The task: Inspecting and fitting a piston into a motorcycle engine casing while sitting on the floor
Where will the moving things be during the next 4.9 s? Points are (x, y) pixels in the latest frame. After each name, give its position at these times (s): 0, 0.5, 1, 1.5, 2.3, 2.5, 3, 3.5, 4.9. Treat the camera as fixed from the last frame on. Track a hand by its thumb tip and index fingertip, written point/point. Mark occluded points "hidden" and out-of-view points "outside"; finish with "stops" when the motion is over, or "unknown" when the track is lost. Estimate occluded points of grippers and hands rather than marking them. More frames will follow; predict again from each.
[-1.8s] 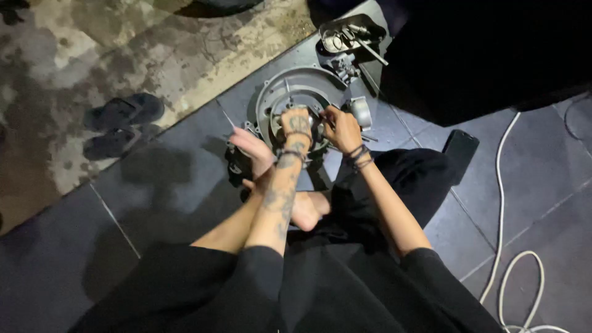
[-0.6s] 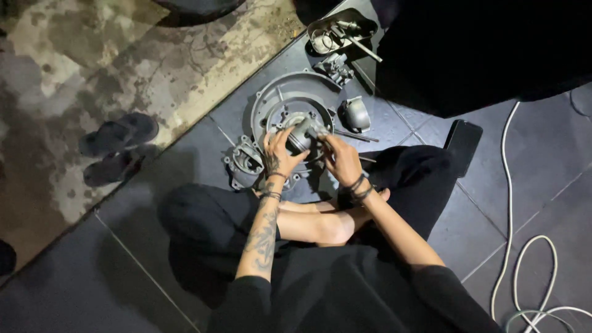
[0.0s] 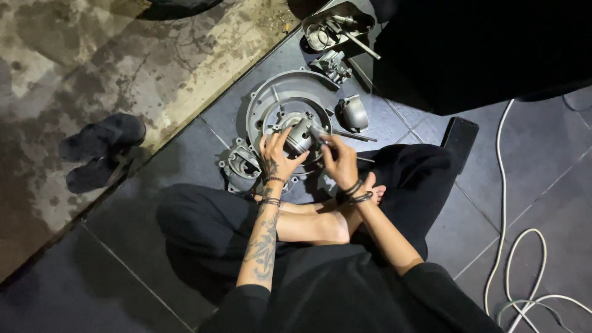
dark flat hand file: (320, 138) (321, 138) (322, 143) (336, 142) (316, 141) (307, 128) (313, 129) (305, 134) (297, 128)
left hand: (307, 154)/(291, 129) (307, 155)/(290, 131) (306, 156)/(292, 132) (300, 146)/(283, 118) (300, 146)/(288, 118) (303, 143)/(292, 117) stops
right hand: (321, 145)/(319, 135) (324, 144)/(321, 135) (324, 151)/(321, 141) (341, 149)/(338, 139) (319, 149)/(311, 129) (315, 140)/(304, 121) (322, 137)/(313, 123) (313, 147)/(304, 131) (305, 138)/(296, 131)

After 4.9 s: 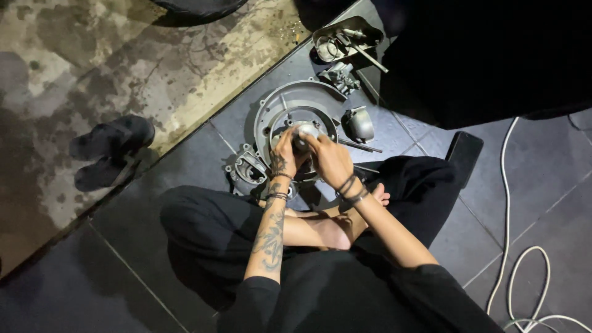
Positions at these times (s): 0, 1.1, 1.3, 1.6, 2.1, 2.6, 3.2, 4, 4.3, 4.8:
dark flat hand file: (304, 138) (305, 133) (305, 146) (314, 130) (316, 131) (304, 138) (313, 136) (327, 141) (320, 132) (308, 134)
right hand: (312, 147)/(303, 140) (316, 144)/(305, 123) (316, 162)/(308, 141) (323, 140)/(312, 127) (326, 145)/(317, 126) (315, 146)/(306, 137) (322, 148)/(314, 135) (331, 150)/(323, 134) (327, 140)/(319, 125) (319, 152)/(310, 127)

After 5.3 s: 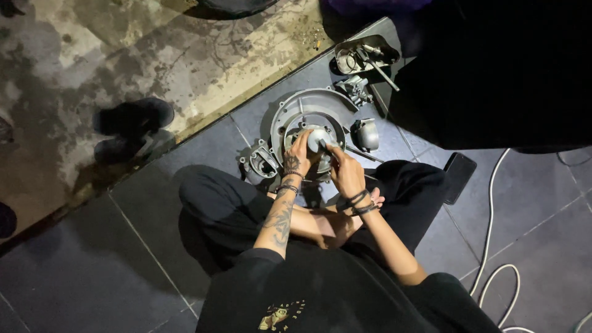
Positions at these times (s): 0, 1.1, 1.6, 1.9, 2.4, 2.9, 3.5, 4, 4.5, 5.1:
dark flat hand file: (327, 150) (322, 155) (322, 150) (325, 138) (318, 148) (315, 150) (320, 144) (321, 138) (319, 151) (325, 150)
left hand: (322, 154)/(312, 130) (320, 153)/(311, 130) (320, 155)/(312, 132) (321, 154)/(313, 129) (323, 154)/(313, 129) (320, 155)/(312, 129) (322, 155)/(312, 131) (309, 153)/(310, 132) (320, 156)/(310, 130) (311, 154)/(311, 129)
right hand: (334, 161)/(327, 146) (329, 169)/(322, 153) (329, 165)/(322, 149) (331, 148)/(325, 131) (324, 157)/(317, 149) (323, 155)/(317, 151) (332, 154)/(324, 144) (329, 146)/(322, 138) (330, 158)/(324, 154) (332, 163)/(325, 147)

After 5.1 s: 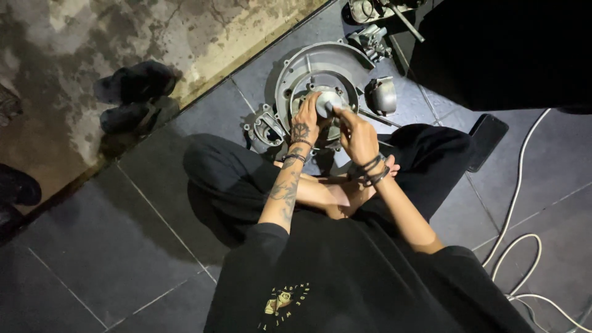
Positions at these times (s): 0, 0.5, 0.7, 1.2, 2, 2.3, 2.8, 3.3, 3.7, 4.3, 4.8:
silver metal piston: (327, 105) (327, 105) (325, 105) (328, 106) (327, 104) (327, 105) (324, 108) (323, 113) (336, 136) (338, 146) (346, 157)
dark flat hand file: (335, 114) (331, 109) (334, 107) (331, 120) (344, 102) (332, 117) (332, 105) (370, 130) (397, 155) (404, 173) (370, 153)
left hand: (321, 118)/(321, 91) (326, 119)/(321, 93) (333, 121)/(320, 93) (314, 124)/(319, 93) (323, 121)/(319, 92) (313, 122)/(318, 92) (328, 121)/(319, 93) (319, 116)/(312, 104) (331, 144)/(312, 110) (332, 159)/(310, 122) (335, 172)/(331, 147)
right hand: (342, 129)/(335, 110) (341, 125)/(333, 109) (341, 122)/(335, 104) (338, 139)/(332, 119) (349, 112)/(343, 94) (342, 134)/(333, 116) (342, 114)/(331, 102) (380, 135)/(373, 125) (375, 173)/(375, 152) (371, 197)/(387, 169) (344, 180)/(358, 123)

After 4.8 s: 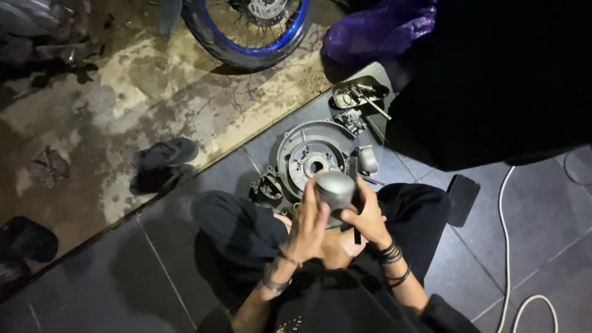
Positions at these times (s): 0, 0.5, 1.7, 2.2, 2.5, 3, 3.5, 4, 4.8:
silver metal piston: (335, 192) (362, 207) (364, 207) (362, 210) (366, 192) (324, 191) (324, 196) (303, 189) (319, 195)
dark flat hand file: (354, 190) (374, 227) (379, 186) (376, 186) (372, 224) (368, 170) (354, 193) (341, 210) (355, 201)
left hand: (327, 204)/(322, 182) (270, 302)/(271, 303) (274, 322)/(281, 286) (284, 278)/(284, 277) (292, 217)/(287, 195) (303, 174)/(337, 173) (325, 182)/(321, 177) (293, 184)/(313, 167) (312, 187)/(311, 176)
right hand: (334, 209)/(345, 170) (373, 206)/(367, 202) (373, 206)/(367, 201) (371, 209)/(367, 206) (380, 190)/(370, 175) (374, 175)/(366, 160) (350, 198)/(352, 192) (334, 217)/(334, 210) (353, 205)/(353, 199)

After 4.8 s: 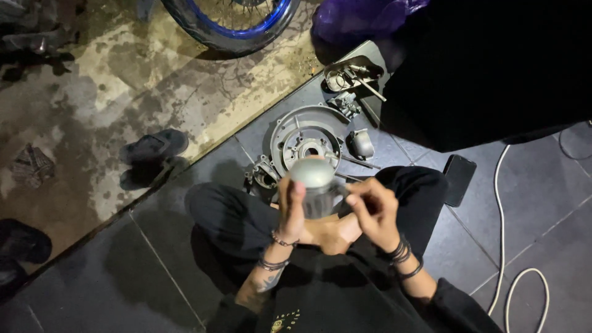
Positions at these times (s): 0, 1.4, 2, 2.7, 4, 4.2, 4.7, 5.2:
silver metal piston: (313, 186) (313, 183) (316, 181) (330, 183) (337, 187) (334, 182) (338, 185) (331, 182)
dark flat hand file: (350, 191) (346, 196) (344, 206) (373, 191) (383, 185) (374, 196) (385, 181) (370, 195)
left hand: (305, 178)/(304, 166) (312, 170)/(309, 153) (311, 173)/(303, 152) (311, 171)/(332, 153) (329, 187)/(341, 163) (327, 175)/(333, 152) (340, 182)/(339, 159) (330, 180)/(328, 157)
right hand: (348, 195)/(348, 189) (345, 200)/(345, 194) (338, 211)/(338, 203) (357, 213)/(360, 192) (358, 213)/(373, 188) (348, 223)/(362, 196) (362, 208)/(377, 182) (350, 218)/(362, 195)

